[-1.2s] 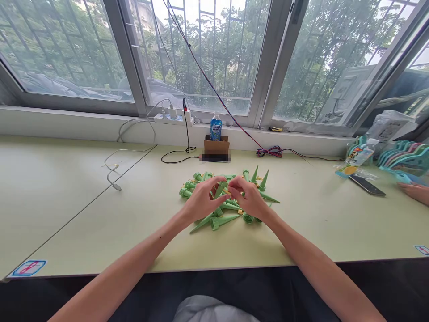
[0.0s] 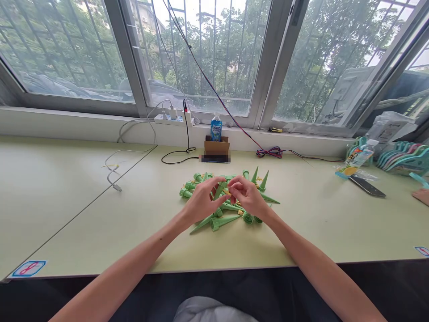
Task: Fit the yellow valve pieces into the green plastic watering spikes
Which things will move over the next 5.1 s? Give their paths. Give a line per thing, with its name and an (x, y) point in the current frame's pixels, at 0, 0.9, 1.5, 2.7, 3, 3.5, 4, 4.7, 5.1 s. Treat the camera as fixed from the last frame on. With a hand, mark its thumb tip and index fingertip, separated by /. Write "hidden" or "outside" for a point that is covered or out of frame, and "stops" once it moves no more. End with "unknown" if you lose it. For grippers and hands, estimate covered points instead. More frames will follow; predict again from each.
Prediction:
right hand: (229, 188)/(230, 188) (229, 188)/(227, 189) (227, 192)/(225, 186) (227, 193)/(229, 195) (227, 193)/(229, 195) (227, 193)/(231, 199) stops

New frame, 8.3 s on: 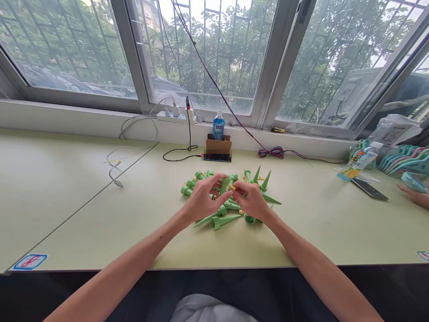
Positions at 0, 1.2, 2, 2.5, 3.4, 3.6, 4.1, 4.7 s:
green plastic watering spike: (225, 185) (228, 179) (225, 182) (223, 186) (225, 179) stops
left hand: (231, 193)/(231, 179) (231, 199)/(232, 182) (230, 188)/(228, 182) (226, 178)/(223, 179) (227, 184)/(226, 179) (228, 186)/(227, 178) stops
right hand: (232, 191)/(235, 197) (234, 182)/(236, 190) (233, 184)/(235, 192) (231, 188)/(229, 191) (231, 187)/(230, 191) (231, 188)/(231, 194) stops

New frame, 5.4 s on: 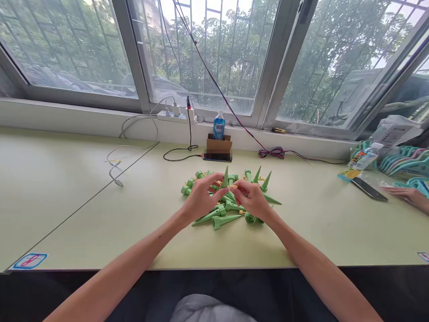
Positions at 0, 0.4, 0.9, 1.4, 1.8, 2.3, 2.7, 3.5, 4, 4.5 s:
green plastic watering spike: (225, 181) (224, 181) (223, 183) (222, 184) (222, 185) (222, 187) (222, 187) stops
left hand: (228, 189)/(228, 184) (228, 186)/(227, 185) (221, 177)/(225, 188) (222, 176)/(222, 191) (222, 175)/(223, 190) (223, 176)/(222, 190) (227, 180)/(226, 187) (228, 183)/(225, 186) (228, 185)/(225, 185) (229, 186)/(226, 186)

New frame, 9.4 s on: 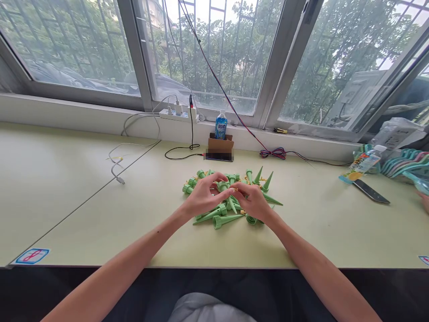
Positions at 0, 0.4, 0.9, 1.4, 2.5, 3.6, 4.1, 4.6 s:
left hand: (234, 191)/(230, 183) (234, 190)/(230, 184) (233, 191)/(230, 185) (233, 192)/(230, 185) (234, 192)/(231, 186) (231, 189)/(230, 183) (232, 190)/(230, 182) (228, 178)/(226, 178)
right hand: (232, 191)/(229, 193) (232, 191)/(228, 193) (232, 191)/(228, 194) (232, 192)/(229, 194) (231, 193)/(235, 201) (232, 189)/(233, 196) (232, 188)/(237, 198) (236, 184)/(237, 193)

